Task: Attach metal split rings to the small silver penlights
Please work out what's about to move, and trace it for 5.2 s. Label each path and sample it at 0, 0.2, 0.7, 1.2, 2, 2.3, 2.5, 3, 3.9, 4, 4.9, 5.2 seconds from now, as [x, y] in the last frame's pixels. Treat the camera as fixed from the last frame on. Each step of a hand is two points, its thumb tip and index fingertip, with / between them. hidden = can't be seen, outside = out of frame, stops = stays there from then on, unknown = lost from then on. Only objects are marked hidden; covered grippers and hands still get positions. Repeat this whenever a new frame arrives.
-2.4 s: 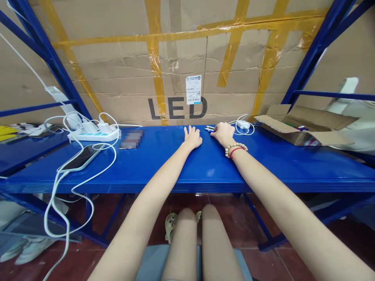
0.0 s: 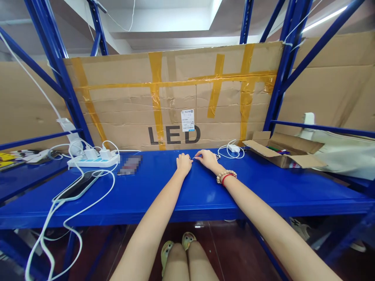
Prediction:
left hand: [192, 160]/[190, 159] [193, 157]/[193, 158] [198, 155]/[199, 155] [195, 154]/[196, 155] [189, 150]/[191, 155] [189, 152]/[191, 157] [189, 152]/[191, 157] [191, 155]/[192, 160] stops
right hand: [196, 157]/[196, 157] [197, 149]/[196, 150] [199, 148]/[196, 149] [198, 150]/[194, 149] [192, 152]/[190, 152] [190, 158]/[191, 162] [189, 158]/[191, 163] [192, 161]/[196, 166] [190, 162]/[192, 165] stops

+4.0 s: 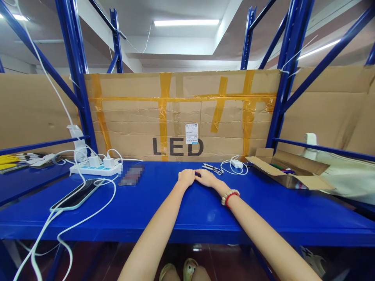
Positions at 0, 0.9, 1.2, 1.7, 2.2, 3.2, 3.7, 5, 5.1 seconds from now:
right hand: [193, 176]/[194, 178] [193, 175]/[192, 178] [194, 176]/[194, 180] [195, 175]/[199, 181] [194, 172]/[198, 178] [198, 167]/[196, 172] [198, 167]/[196, 170] stops

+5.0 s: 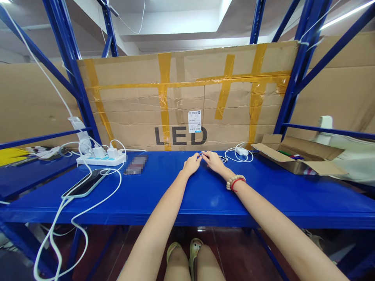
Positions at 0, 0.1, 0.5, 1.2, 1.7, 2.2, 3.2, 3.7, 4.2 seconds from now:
small silver penlight: [200, 155] [200, 155] [200, 154] [199, 153] [199, 157] [198, 162] [197, 163] [199, 163] [196, 163]
left hand: [201, 157]/[201, 159] [201, 156]/[201, 159] [202, 156]/[203, 159] [199, 153]/[201, 158] [196, 155]/[196, 158] [193, 157]/[195, 157] [187, 161]/[190, 156] [195, 160]/[195, 159] [188, 160]/[192, 157]
right hand: [202, 155]/[200, 157] [202, 154]/[200, 157] [202, 153]/[198, 154] [201, 155]/[198, 152] [201, 158]/[200, 159] [202, 161]/[200, 158] [199, 162]/[198, 160] [208, 159]/[206, 155] [199, 162]/[196, 160]

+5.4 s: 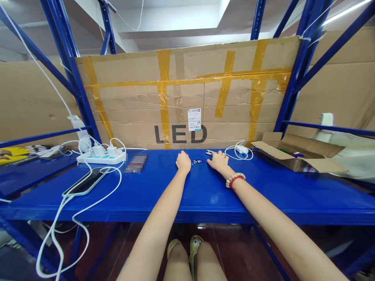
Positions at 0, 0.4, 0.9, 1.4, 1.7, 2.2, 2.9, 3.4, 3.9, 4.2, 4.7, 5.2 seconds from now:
metal split ring with clip: [209, 153] [209, 153] [208, 155] [205, 153] [204, 153] [204, 153] [204, 154] [199, 146] stops
left hand: [186, 155]/[187, 155] [186, 156]/[186, 155] [187, 154]/[191, 153] [188, 158]/[189, 157] [187, 157]/[189, 159] [193, 156]/[191, 160] [189, 155]/[189, 158] [198, 152]/[197, 146] [196, 149]/[198, 146] stops
right hand: [209, 159]/[212, 155] [209, 159]/[211, 155] [210, 159]/[210, 160] [209, 151]/[207, 154] [208, 151]/[207, 153] [207, 151]/[206, 154] [208, 153]/[205, 151] [204, 147]/[199, 143] [203, 147]/[202, 145] [203, 146]/[201, 147] [200, 147]/[199, 148] [205, 142]/[202, 144]

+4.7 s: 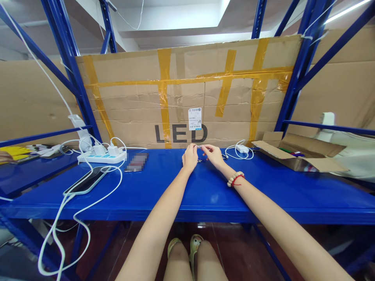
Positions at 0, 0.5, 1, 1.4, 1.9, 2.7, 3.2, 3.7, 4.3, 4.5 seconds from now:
metal split ring with clip: [199, 146] [202, 145] [202, 147] [201, 150] [201, 151] [196, 154] [197, 155] [197, 154] [202, 148] [202, 148]
left hand: [195, 146]/[198, 148] [198, 146]/[199, 148] [200, 147]/[201, 149] [196, 146]/[198, 151] [200, 145]/[198, 152] [194, 148]/[196, 155] [196, 150]/[197, 158] [196, 149]/[197, 157] [200, 150]/[202, 153] [200, 150]/[203, 152]
right hand: [200, 146]/[199, 147] [205, 142]/[203, 144] [204, 143]/[202, 144] [201, 146]/[199, 148] [199, 149]/[197, 151] [193, 157]/[192, 155] [197, 158]/[199, 163] [198, 156]/[200, 162] [203, 149]/[202, 154] [204, 148]/[201, 152]

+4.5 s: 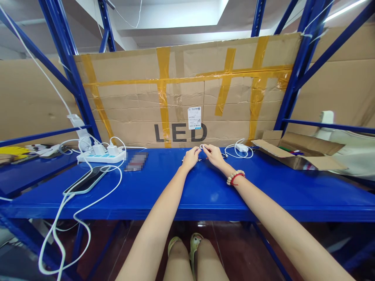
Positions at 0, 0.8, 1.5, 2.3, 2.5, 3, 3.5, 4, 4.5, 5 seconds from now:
metal split ring with clip: [202, 147] [201, 146] [201, 159] [204, 162] stops
left hand: [200, 149]/[202, 151] [201, 150]/[204, 153] [190, 146]/[192, 148] [201, 151]/[203, 151] [202, 151]/[203, 154] [202, 151]/[202, 158] [199, 160]/[201, 158] stops
right hand: [203, 147]/[201, 151] [204, 146]/[202, 150] [203, 156]/[203, 162] [201, 146]/[200, 150] [200, 148]/[200, 151] [201, 148]/[201, 150] [203, 147]/[202, 149] [202, 149]/[201, 151] [202, 150]/[201, 153] [201, 154]/[201, 157]

